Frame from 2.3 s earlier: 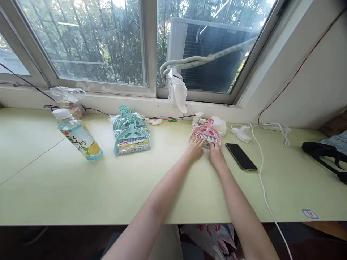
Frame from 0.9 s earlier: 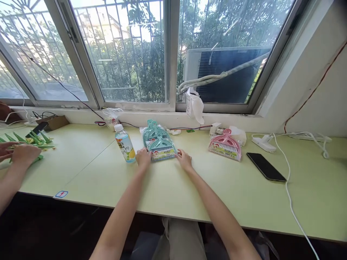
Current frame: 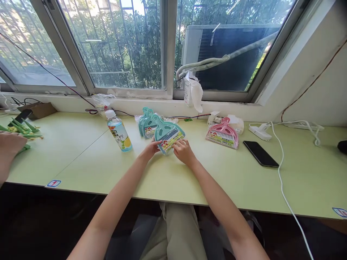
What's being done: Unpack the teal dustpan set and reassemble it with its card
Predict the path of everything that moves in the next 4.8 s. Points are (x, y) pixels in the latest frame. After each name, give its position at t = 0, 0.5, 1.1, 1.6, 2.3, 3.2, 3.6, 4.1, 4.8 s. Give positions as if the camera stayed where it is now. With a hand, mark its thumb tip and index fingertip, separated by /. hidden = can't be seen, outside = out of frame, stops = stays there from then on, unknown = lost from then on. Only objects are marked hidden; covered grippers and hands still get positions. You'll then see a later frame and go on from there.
teal dustpan: (169, 135) (172, 134) (172, 141) (183, 137) (185, 132) (181, 147) (176, 147) (177, 149) (178, 162)
teal hand brush: (168, 133) (171, 132) (171, 140) (181, 135) (184, 129) (181, 146) (179, 144) (207, 137) (210, 160)
colorful printed card: (172, 141) (176, 140) (177, 144) (188, 140) (191, 136) (205, 151) (208, 147) stops
clear plastic bag: (169, 136) (172, 135) (167, 139) (153, 128) (155, 133) (152, 148) stops
left hand: (163, 142)/(161, 133) (166, 143)/(167, 138) (155, 135)/(160, 136) (144, 133)/(146, 133) (161, 136)/(155, 129) (170, 142)/(172, 140) (175, 146)/(176, 141) (165, 137)/(170, 140) (169, 145)/(166, 152)
right hand: (174, 148)/(171, 148) (178, 140)/(179, 141) (178, 143)/(181, 140) (187, 140)/(192, 137) (190, 137)/(194, 134) (208, 136)/(209, 129) (177, 141)/(180, 141) (207, 128)/(203, 132) (209, 151)/(215, 147)

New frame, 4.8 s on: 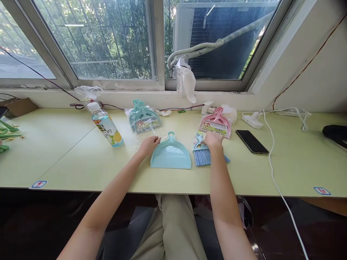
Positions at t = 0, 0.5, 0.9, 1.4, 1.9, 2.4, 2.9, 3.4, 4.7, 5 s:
teal dustpan: (171, 155) (171, 155) (171, 155) (171, 155) (172, 153) (171, 155) (175, 152) (177, 152) (158, 128) (157, 127)
teal hand brush: (203, 151) (202, 150) (203, 150) (204, 151) (199, 148) (177, 153) (175, 151) (177, 151) (158, 127) (157, 126)
colorful printed card: (200, 136) (200, 136) (200, 136) (200, 136) (200, 136) (200, 136) (200, 136) (200, 136) hidden (183, 144)
clear plastic bag: (140, 142) (140, 142) (149, 137) (135, 143) stops
left hand: (161, 138)/(158, 146) (160, 137)/(157, 143) (150, 132)/(150, 139) (159, 137)/(155, 143) (161, 143)/(156, 148) (166, 144)/(162, 151) (170, 145)/(164, 151) (169, 143)/(163, 150) (155, 131)/(151, 129) (156, 131)/(151, 129)
right hand: (201, 143)/(207, 138) (203, 141)/(207, 137) (222, 128)/(223, 130) (203, 140)/(209, 142) (197, 140)/(204, 137) (176, 144)/(180, 144) (174, 137)/(176, 134) (173, 138)/(175, 136) unknown

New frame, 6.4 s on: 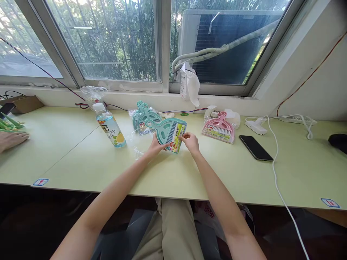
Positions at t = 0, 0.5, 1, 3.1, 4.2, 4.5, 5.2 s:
teal hand brush: (168, 131) (166, 130) (168, 130) (173, 137) (168, 129) (168, 127) (171, 126)
clear plastic bag: (141, 146) (141, 146) (141, 146) (141, 141) (152, 123) (155, 123) (166, 127)
left hand: (172, 144)/(163, 134) (170, 142)/(161, 133) (171, 144)/(161, 134) (154, 135)/(155, 139) (162, 136)/(158, 126) (150, 128)/(141, 126) (171, 139)/(168, 133)

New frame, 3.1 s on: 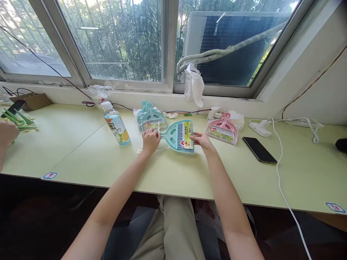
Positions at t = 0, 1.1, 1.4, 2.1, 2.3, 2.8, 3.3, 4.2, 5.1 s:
teal dustpan: (179, 136) (174, 130) (174, 129) (178, 127) (176, 128) (178, 128) (178, 128) (173, 125) (174, 127)
teal hand brush: (177, 136) (172, 128) (172, 126) (175, 125) (174, 126) (177, 126) (177, 126) (172, 122) (173, 125)
colorful printed card: (187, 135) (180, 132) (180, 131) (183, 131) (180, 133) (181, 137) (179, 138) (177, 134) (178, 135)
clear plastic bag: (146, 139) (158, 122) (160, 122) (172, 126) (172, 126) (178, 127) (178, 127) (174, 123) (175, 126)
left hand: (159, 134)/(159, 137) (167, 135)/(163, 125) (155, 126)/(146, 124) (175, 138)/(173, 132) (173, 139)/(167, 131) (172, 138)/(165, 127) (170, 137)/(164, 126) (166, 134)/(160, 125) (167, 136)/(168, 137)
right hand: (188, 137)/(190, 134) (180, 133)/(182, 133) (181, 133)/(183, 133) (182, 134)/(186, 135) (180, 136)/(185, 136) (191, 132)/(193, 132) (191, 132)/(192, 133) (178, 135)/(180, 133) (177, 135)/(180, 134)

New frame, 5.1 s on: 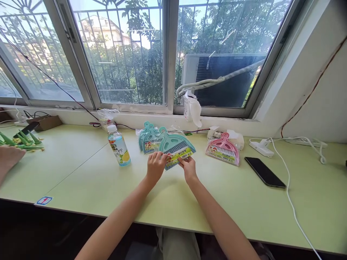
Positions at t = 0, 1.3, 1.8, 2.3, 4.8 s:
teal dustpan: (175, 148) (180, 146) (182, 144) (178, 146) (170, 154)
teal hand brush: (174, 146) (179, 143) (181, 141) (177, 143) (170, 151)
colorful printed card: (178, 156) (183, 154) (185, 152) (181, 154) (171, 160)
clear plastic bag: (175, 147) (180, 146) (182, 145) (178, 147) (170, 154)
left hand: (167, 157)/(169, 158) (171, 158)/(165, 147) (173, 156)/(175, 154) (175, 157)/(172, 153) (164, 158)/(164, 157)
right hand: (178, 156)/(181, 154) (182, 155)/(186, 153) (184, 153)/(188, 151) (181, 155)/(184, 152) (185, 157)/(183, 154)

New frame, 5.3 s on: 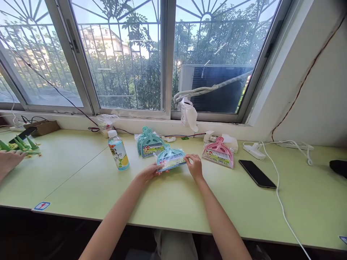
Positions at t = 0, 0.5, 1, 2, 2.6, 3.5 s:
teal dustpan: (171, 158) (171, 154) stops
left hand: (166, 164)/(166, 164) (167, 163)/(168, 163) (163, 155)/(164, 151) (165, 159)/(161, 155) (164, 158)/(162, 156) (167, 160)/(161, 156)
right hand: (185, 157)/(184, 158) (186, 157)/(185, 154) (186, 159)/(186, 156) (182, 158)/(185, 154) (183, 157)/(183, 156) (177, 159)/(183, 156)

